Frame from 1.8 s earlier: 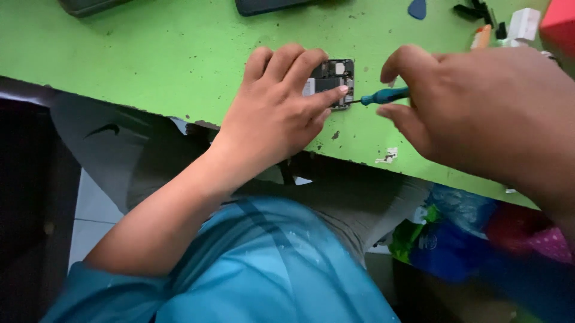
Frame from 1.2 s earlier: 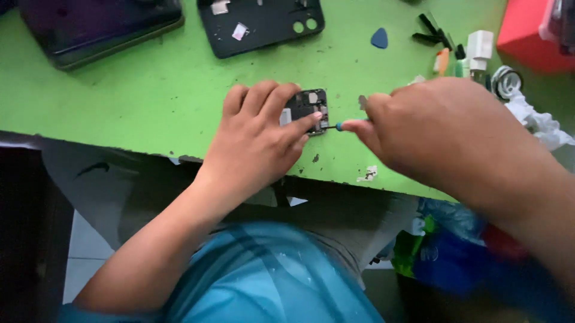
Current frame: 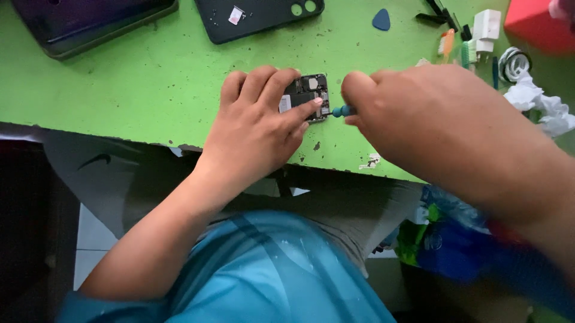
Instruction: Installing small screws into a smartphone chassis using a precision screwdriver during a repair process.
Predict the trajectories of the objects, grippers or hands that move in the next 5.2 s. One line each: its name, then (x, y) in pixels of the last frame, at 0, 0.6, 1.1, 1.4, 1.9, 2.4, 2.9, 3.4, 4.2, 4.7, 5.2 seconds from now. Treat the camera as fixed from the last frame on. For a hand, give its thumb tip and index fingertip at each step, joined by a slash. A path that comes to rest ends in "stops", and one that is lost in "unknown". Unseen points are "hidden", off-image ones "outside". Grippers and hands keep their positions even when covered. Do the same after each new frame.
opened smartphone chassis: (283, 100) (283, 100) (283, 100) (283, 100) (283, 100) (283, 100) (283, 100) (283, 100) (283, 100) (289, 96) (295, 106)
blue precision screwdriver: (346, 110) (355, 104) (353, 90) (377, 100) (377, 102) (370, 107) (366, 99) (366, 102) (377, 98) (394, 69) (381, 78)
left hand: (302, 123)/(315, 100) (302, 122)/(314, 100) (302, 118)/(316, 97) (304, 118)/(318, 95) (301, 116)/(314, 97) (300, 114)/(311, 97) (303, 115)/(314, 97) (301, 115)/(312, 99) (301, 111)/(310, 96) (305, 116)/(311, 90) (310, 122)/(314, 80)
right hand: (355, 123)/(375, 107) (346, 120)/(377, 97) (348, 102)/(371, 73) (355, 104)/(418, 88) (359, 106)/(417, 94) (358, 115)/(405, 99) (384, 103)/(400, 85) (363, 103)/(397, 93) (375, 101)/(420, 89) (382, 85)/(403, 70) (467, 97)/(469, 88)

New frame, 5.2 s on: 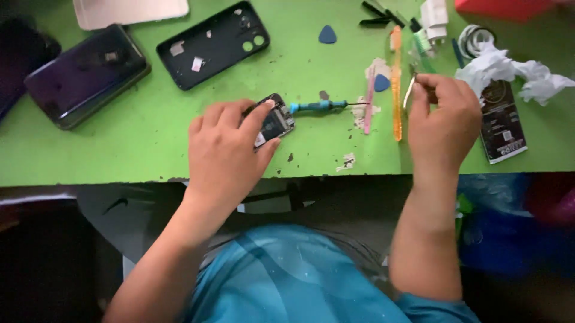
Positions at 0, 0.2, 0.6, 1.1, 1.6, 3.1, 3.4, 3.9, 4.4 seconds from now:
opened smartphone chassis: (258, 130) (259, 128) (260, 129) (268, 130) (266, 132) (260, 126) (271, 140) stops
thin metal pry tool: hidden hidden hidden hidden (462, 152) (322, 138) (315, 134) stops
left hand: (275, 141)/(266, 106) (276, 138)/(264, 101) (278, 140)/(259, 107) (281, 145)/(260, 115) (288, 168)/(266, 139) (273, 143)/(267, 120) (288, 144)/(265, 118) (287, 149)/(275, 109) (285, 144)/(275, 109)
right hand: (421, 87)/(420, 79) (438, 87)/(438, 82) (501, 63)/(499, 63) (458, 139)/(471, 125) (476, 182)/(492, 162) (306, 130)/(303, 123) (304, 129)/(301, 123) (298, 132)/(299, 127) (302, 128)/(300, 123)

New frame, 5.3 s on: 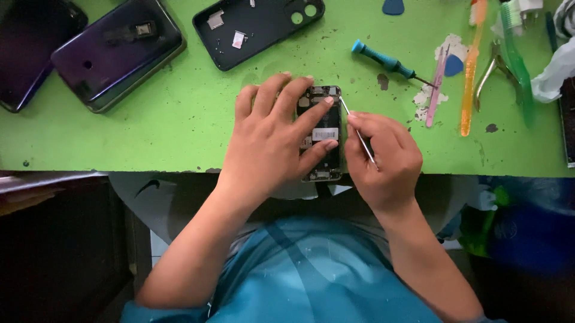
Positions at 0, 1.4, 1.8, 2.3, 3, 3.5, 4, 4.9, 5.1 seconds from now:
thin metal pry tool: (358, 133) (355, 137) (373, 126) (360, 133) (349, 141) (350, 138) (363, 128) (386, 91) (386, 91)
pink tweezers: (437, 87) (437, 87) (437, 87) (437, 87) (437, 87) (437, 87) (437, 87) (433, 101) (487, 81)
left hand: (336, 141)/(325, 100) (333, 141)/(327, 101) (333, 144)/(325, 101) (334, 140)/(326, 101) (332, 139)/(328, 102) (332, 136)/(328, 102) (330, 140)/(328, 102) (333, 164)/(321, 121) (339, 170)/(322, 122)
right hand: (352, 128)/(351, 118) (341, 132)/(347, 123) (358, 120)/(356, 116) (344, 127)/(349, 118) (343, 139)/(342, 126) (346, 137)/(342, 126) (358, 134)/(359, 126) (435, 70)/(442, 75) (463, 57)/(469, 59)

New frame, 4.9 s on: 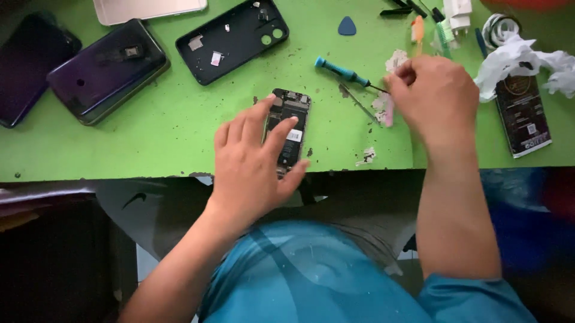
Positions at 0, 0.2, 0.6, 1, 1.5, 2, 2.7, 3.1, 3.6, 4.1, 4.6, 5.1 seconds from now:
opened smartphone chassis: (287, 133) (286, 133) (283, 131) (286, 130) (288, 130) (288, 130) (288, 130) (288, 130) (288, 130) (292, 128) (281, 121) (279, 122)
blue precision screwdriver: (349, 75) (349, 75) (349, 75) (349, 75) (349, 75) (349, 75) (349, 75) (349, 75) (349, 75) (349, 75) (349, 75) outside
pink tweezers: (390, 103) (428, 83) (355, 109) (349, 108) (347, 103) (344, 101) (347, 94) (262, 44) (235, 41) (310, 52) (371, 61) (371, 61)
left hand: (305, 159)/(292, 121) (311, 165)/(293, 123) (305, 157)/(289, 109) (309, 163)/(285, 111) (308, 162)/(285, 110) (308, 164)/(285, 109) (307, 163)/(283, 110) (305, 174)/(274, 124) (304, 170)/(273, 129) (309, 181)/(285, 124) (276, 160)/(285, 131) (204, 96)/(184, 82)
right hand: (389, 78)/(397, 82) (408, 65)/(413, 67) (334, 126)/(337, 88) (322, 111)/(328, 97) (319, 105)/(325, 99) (317, 104)/(325, 100) (316, 92)/(325, 91) (230, 45)/(244, 51) (205, 46)/(216, 49) (331, 12)/(346, 22) (419, 39)/(419, 37) (389, 5)/outside

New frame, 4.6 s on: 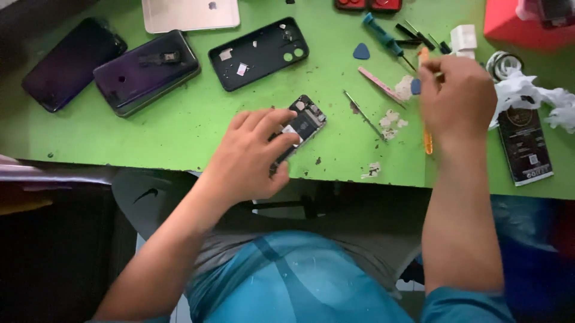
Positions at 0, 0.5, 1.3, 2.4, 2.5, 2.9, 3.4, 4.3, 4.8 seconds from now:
blue precision screwdriver: (388, 40) (392, 18) (390, 84) (386, 49) (385, 48) (385, 45) (383, 47) (382, 48) (387, 57)
tiny screw: hidden hidden hidden (314, 72) (314, 70) (313, 70) (311, 71) (313, 67) (326, 81)
left hand: (286, 165)/(297, 139) (228, 100)/(211, 88) (240, 94)/(219, 77) (306, 70)/(314, 73) (306, 69)/(314, 74) (306, 71)/(314, 77) (306, 72)/(312, 76) (304, 73)/(309, 76) (314, 121)/(297, 105)
right hand: (425, 68)/(426, 67) (400, 37)/(404, 22) (371, 95)/(384, 86) (363, 59)/(438, 39) (359, 59)/(435, 43) (356, 59)/(430, 46) (352, 61)/(428, 49) (351, 62)/(428, 49) (365, 68)/(428, 50)

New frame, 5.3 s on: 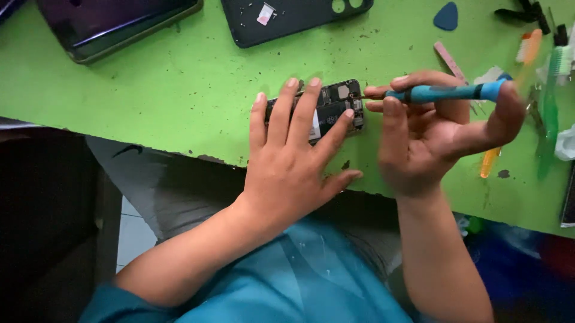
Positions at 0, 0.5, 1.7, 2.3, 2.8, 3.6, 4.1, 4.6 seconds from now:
blue precision screwdriver: (436, 93) (421, 95) (422, 94) (412, 98) (400, 103) (371, 103) (387, 95) (392, 92)
right hand: (396, 90)/(494, 94) (386, 93)/(468, 94) (389, 92)/(472, 93) (382, 97)/(455, 98) (406, 99)/(447, 114) (363, 94)/(442, 114) (361, 97)/(442, 112) (365, 100)/(441, 109)

